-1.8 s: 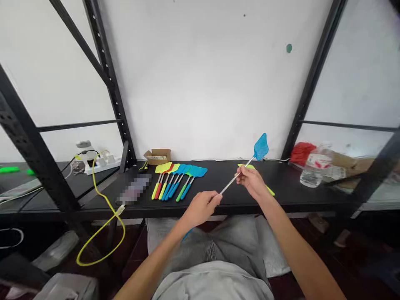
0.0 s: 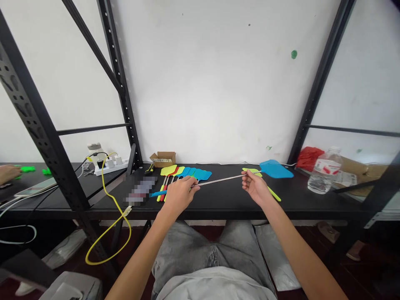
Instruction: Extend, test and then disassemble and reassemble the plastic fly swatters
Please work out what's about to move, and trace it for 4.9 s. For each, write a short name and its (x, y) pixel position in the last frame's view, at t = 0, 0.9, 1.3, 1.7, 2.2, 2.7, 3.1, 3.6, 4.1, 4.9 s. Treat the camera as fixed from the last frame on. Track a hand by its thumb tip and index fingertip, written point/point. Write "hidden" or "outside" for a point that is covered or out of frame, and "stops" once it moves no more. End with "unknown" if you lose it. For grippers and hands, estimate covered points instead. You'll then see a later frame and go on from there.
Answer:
blue telescopic fly swatter: (222, 179) (223, 181) (227, 178) (229, 177) (224, 174) (219, 174) (207, 181) (191, 186) (188, 186) (187, 187)
left hand: (198, 186)/(196, 186) (201, 188)/(198, 188) (199, 187)/(196, 190) (188, 184)/(185, 187) (181, 179)/(180, 178) (207, 193)/(209, 196) (201, 182)/(204, 185) (195, 180)/(193, 192) (197, 181)/(195, 191) (199, 183)/(196, 191)
right hand: (246, 170)/(244, 173) (242, 170)/(238, 176) (252, 166)/(249, 172) (264, 164)/(261, 169) (261, 167)/(258, 169) (245, 174)/(239, 173) (239, 180)/(233, 177) (234, 180)/(229, 180) stops

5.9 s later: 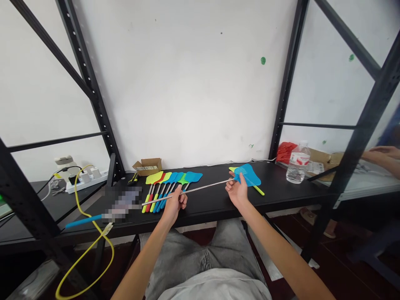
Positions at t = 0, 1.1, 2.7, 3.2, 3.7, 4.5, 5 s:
blue telescopic fly swatter: (175, 195) (240, 182) (246, 180) (249, 181) (243, 180) (248, 180) (248, 179)
left hand: (182, 184)/(181, 202) (174, 190)/(173, 202) (173, 188)/(174, 202) (181, 191)/(178, 207) (183, 191)/(179, 209) (208, 209)/(193, 218) (209, 211)/(196, 220)
right hand: (240, 172)/(232, 173) (301, 166)/(288, 165) (295, 161)/(280, 162) (294, 164)/(282, 164) (278, 162)/(266, 165) (276, 157)/(263, 164) (273, 159)/(260, 163)

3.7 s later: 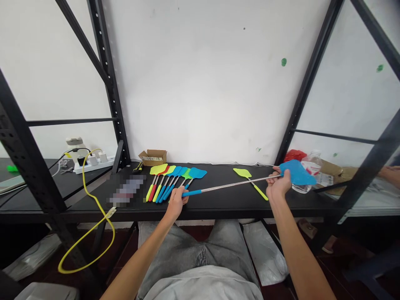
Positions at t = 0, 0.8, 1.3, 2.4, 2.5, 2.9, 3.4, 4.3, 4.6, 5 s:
blue telescopic fly swatter: (249, 182) (255, 183) (255, 181) (228, 188) (227, 188) (215, 174) (241, 168) (240, 176) (240, 179) (239, 180)
left hand: (187, 185)/(182, 202) (210, 205)/(195, 213) (211, 208)/(197, 215) (209, 206)/(197, 214) (209, 206)/(198, 214) (206, 198)/(199, 211) stops
right hand: (287, 168)/(274, 169) (286, 163)/(271, 168) (283, 164)/(268, 167) (237, 177)/(225, 181) (237, 177)/(224, 182) (204, 190)/(198, 197) (242, 174)/(241, 176) (246, 183)/(243, 177) (242, 183)/(244, 181) (247, 181)/(252, 179)

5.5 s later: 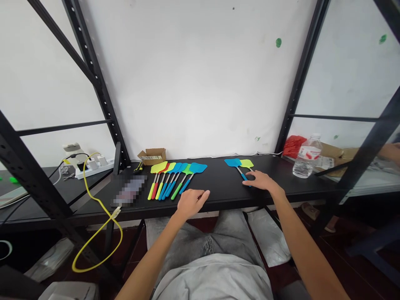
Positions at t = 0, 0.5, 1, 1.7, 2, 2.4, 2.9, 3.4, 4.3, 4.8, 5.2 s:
blue telescopic fly swatter: (191, 178) (191, 178) (191, 178) (191, 178) (191, 178) (190, 177) (198, 184) (208, 178) (211, 187) (211, 186) (223, 181)
left hand: (208, 191)/(199, 204) (209, 193)/(198, 203) (208, 194)/(200, 204) (208, 194)/(201, 205) (208, 194)/(201, 205) (194, 189)/(194, 186) (194, 190)/(191, 190) (203, 190)/(204, 189) (210, 190)/(211, 197) (210, 187)/(210, 199) (214, 193)/(211, 204)
right hand: (244, 182)/(247, 175) (250, 181)/(253, 182) (246, 181)/(252, 184) (246, 178)/(250, 181) (245, 178)/(250, 181) (245, 173)/(249, 177) (232, 176)/(236, 178) (217, 176)/(211, 178) (212, 181)/(212, 183) (213, 179)/(213, 182) (237, 164)/(236, 167)

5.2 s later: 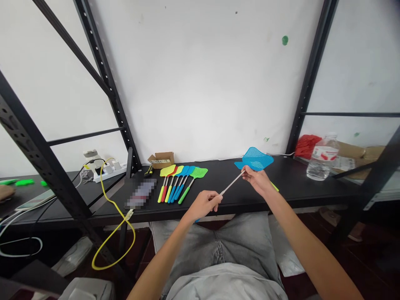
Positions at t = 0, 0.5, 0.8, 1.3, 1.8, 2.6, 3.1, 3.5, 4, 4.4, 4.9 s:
blue telescopic fly swatter: (231, 184) (229, 183) (228, 182) (224, 184) (230, 181) (237, 176) (231, 176) (232, 173) (224, 173) (221, 173) (212, 177)
left hand: (222, 197)/(220, 207) (220, 195)/(217, 205) (218, 196)/(223, 197) (220, 193)/(217, 204) (220, 194)/(216, 205) (211, 194)/(207, 201) (212, 191)/(208, 199) (201, 190)/(198, 196) (183, 188)/(177, 196) (168, 183)/(167, 185) (192, 181)/(195, 181)
right hand: (245, 166)/(245, 169) (245, 162)/(238, 164) (238, 168)/(236, 167) (226, 175)/(224, 181) (238, 165)/(235, 171) (263, 157)/(259, 160) (231, 170)/(228, 177) (245, 162)/(243, 168) (253, 161)/(251, 164) (265, 161)/(264, 162) (259, 164)/(258, 164)

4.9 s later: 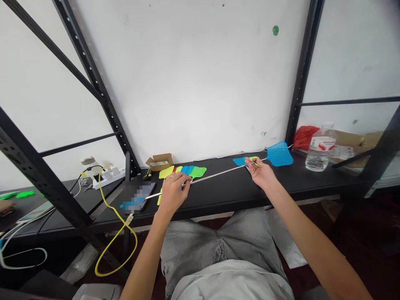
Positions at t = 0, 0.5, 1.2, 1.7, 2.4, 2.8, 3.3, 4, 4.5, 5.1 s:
blue telescopic fly swatter: (209, 176) (192, 185) (186, 180) (177, 178) (180, 180) (180, 182) (180, 183) (184, 184) (198, 179) (220, 175)
left hand: (189, 181)/(193, 181) (186, 180)/(190, 189) (191, 180)/(193, 193) (176, 175)/(176, 185) (183, 178)/(183, 181) (184, 177)/(182, 188) (188, 179)/(185, 188) (182, 176)/(183, 186) (176, 175)/(182, 185) (170, 175)/(180, 188)
right hand: (256, 159)/(255, 159) (247, 162)/(247, 163) (242, 166)/(242, 167) (236, 168)/(236, 169) (238, 168)/(237, 168) (239, 168)/(238, 168) (239, 169)/(238, 168) (244, 166)/(243, 166) (260, 159)/(258, 158) (291, 157)/(281, 156)

